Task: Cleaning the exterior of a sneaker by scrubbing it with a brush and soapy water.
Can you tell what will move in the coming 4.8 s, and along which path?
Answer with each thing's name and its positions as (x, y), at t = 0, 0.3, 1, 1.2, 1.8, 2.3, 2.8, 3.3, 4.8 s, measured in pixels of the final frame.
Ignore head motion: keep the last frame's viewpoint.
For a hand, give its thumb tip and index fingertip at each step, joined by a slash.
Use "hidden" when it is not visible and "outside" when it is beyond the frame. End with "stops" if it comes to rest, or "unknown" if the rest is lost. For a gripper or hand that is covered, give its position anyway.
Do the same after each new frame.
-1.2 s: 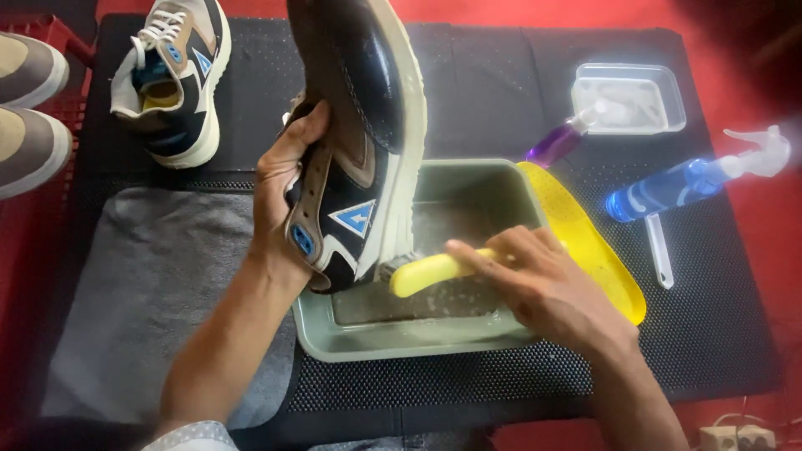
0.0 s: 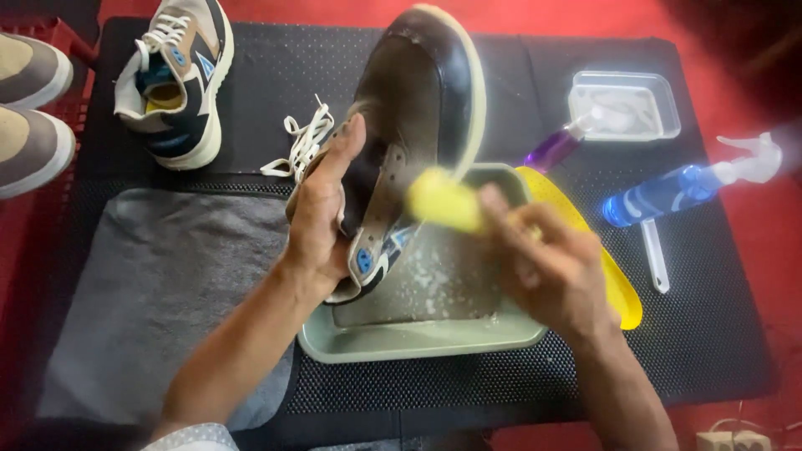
brown and black unlaced sneaker: (391, 148) (402, 159) (408, 164) (408, 162) (400, 144) (414, 156) (419, 163) (395, 149) (397, 156)
yellow scrub brush: (461, 209) (479, 178) (515, 149) (478, 176) (456, 224) (528, 136) (538, 131) (485, 155) (525, 128)
left hand: (368, 164)/(383, 110) (360, 140)/(377, 125) (373, 145)/(388, 135) (382, 140)/(412, 136) (349, 122)/(397, 102) (384, 137)/(419, 129) (372, 134)/(431, 120) (330, 118)/(395, 86) (343, 127)/(388, 118)
right hand: (489, 236)/(485, 206) (503, 216)/(501, 185) (533, 193)/(537, 157) (514, 204)/(508, 168) (495, 243)/(487, 199) (544, 180)/(557, 142) (553, 183)/(567, 142) (498, 235)/(517, 161) (510, 214)/(548, 150)

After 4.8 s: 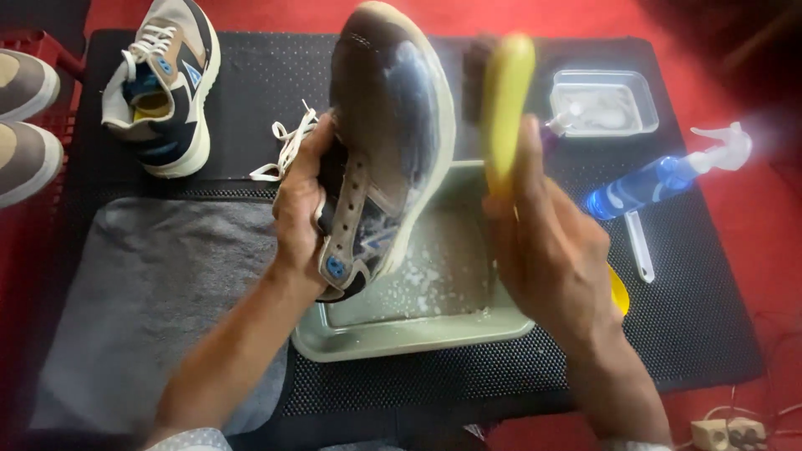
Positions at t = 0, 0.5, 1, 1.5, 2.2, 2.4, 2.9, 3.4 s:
brown and black unlaced sneaker: (381, 153) (374, 148) (385, 153) (381, 155) (381, 155) (361, 149) stops
yellow scrub brush: (504, 123) (500, 150) (500, 175) (485, 203) (509, 127) (438, 164) (432, 129) (452, 135)
left hand: (328, 125)/(371, 116) (321, 121)/(367, 107) (325, 139)/(368, 113) (344, 123)/(388, 119) (339, 118)/(379, 123) (320, 115)/(356, 108) (310, 110)/(342, 104) (307, 116)/(349, 118)
right hand: (494, 206)/(526, 142) (500, 232)/(523, 166) (515, 248)/(522, 182) (520, 264)/(518, 195) (508, 203)/(526, 138) (457, 229)/(465, 172) (455, 202)/(467, 144) (462, 207)/(479, 150)

